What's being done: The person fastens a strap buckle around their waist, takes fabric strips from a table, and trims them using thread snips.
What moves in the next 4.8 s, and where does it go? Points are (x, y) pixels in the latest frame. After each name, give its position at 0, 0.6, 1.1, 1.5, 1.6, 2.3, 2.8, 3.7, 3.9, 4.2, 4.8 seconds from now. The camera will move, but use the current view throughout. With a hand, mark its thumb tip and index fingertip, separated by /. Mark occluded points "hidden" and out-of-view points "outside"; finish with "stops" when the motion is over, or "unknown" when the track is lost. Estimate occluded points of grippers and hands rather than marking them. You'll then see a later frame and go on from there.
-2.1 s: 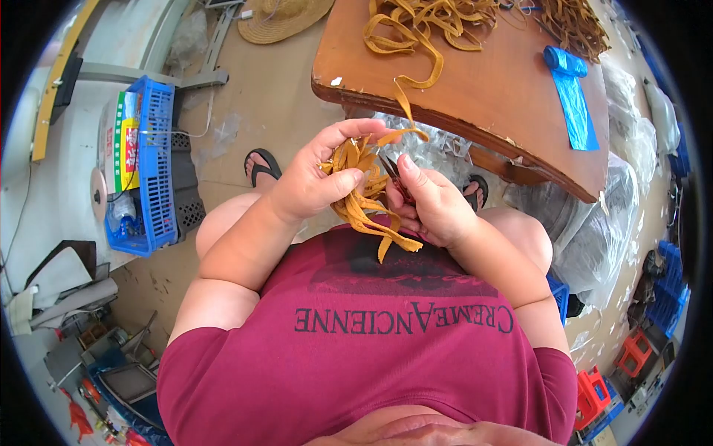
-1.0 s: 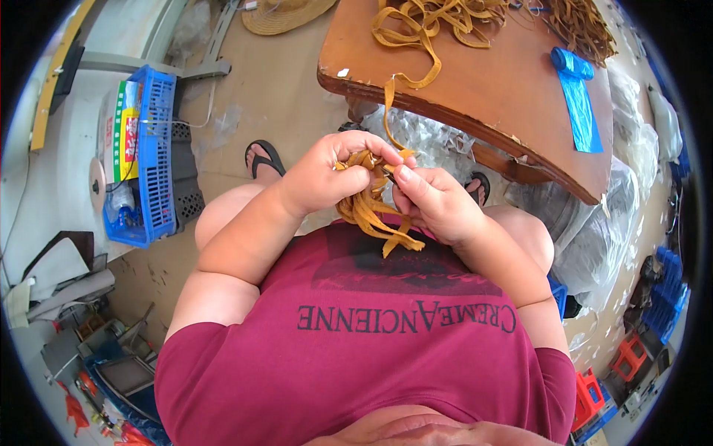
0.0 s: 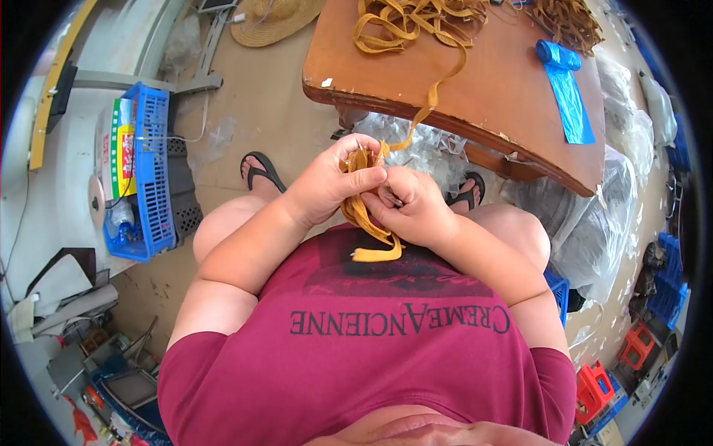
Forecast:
bunch of mustard fabric strips: (359, 198) (345, 205) (350, 207) (350, 213) (353, 216) (364, 195) (339, 200) (347, 213) (348, 215) (350, 215) (359, 192)
red-handled thread snips: (390, 198) (377, 186) (377, 186) (413, 172) (429, 153) (397, 201) (390, 174) (382, 181) (381, 185) (447, 152) (386, 203)
left hand: (377, 169)/(379, 147) (351, 187)/(375, 141) (357, 192)/(386, 144) (357, 200)/(387, 158) (358, 213)/(392, 177) (369, 159)/(386, 134) (347, 182)/(377, 121) (352, 198)/(390, 150) (357, 202)/(393, 156) (354, 207)/(395, 163) (363, 161)/(380, 127)
right hand: (367, 202)/(387, 198) (383, 167)/(391, 213) (380, 176)/(381, 212) (416, 150)/(408, 191) (420, 140)/(414, 177) (375, 207)/(392, 205) (396, 155)/(403, 200) (385, 173)/(402, 214) (386, 175)/(405, 218) (453, 130)/(433, 171) (375, 211)/(390, 203)

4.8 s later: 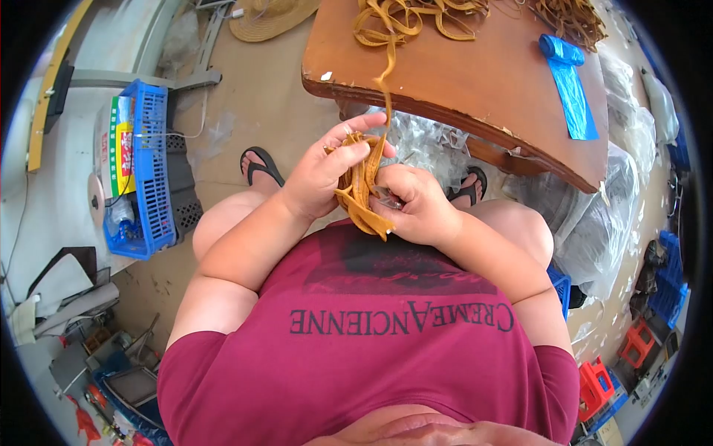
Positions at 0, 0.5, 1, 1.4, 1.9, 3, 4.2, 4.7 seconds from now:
bunch of mustard fabric strips: (360, 187) (344, 196) (350, 208) (350, 210) (348, 214) (341, 195) (352, 214) (355, 216)
red-handled thread snips: (388, 198) (418, 165) (386, 169) (389, 177) (439, 150) (410, 162) (412, 189) (470, 136)
left hand: (364, 156)/(382, 120) (356, 177)/(379, 113) (360, 194)/(395, 132) (361, 196)/(397, 136) (358, 204)/(402, 152) (352, 172)/(370, 104) (357, 203)/(402, 155) (350, 203)/(389, 173)
right hand: (376, 207)/(392, 199) (412, 151)/(412, 182) (391, 153)/(391, 201) (393, 156)/(397, 206) (451, 121)/(427, 170) (414, 149)/(410, 187) (424, 154)/(422, 207) (425, 136)/(433, 145)

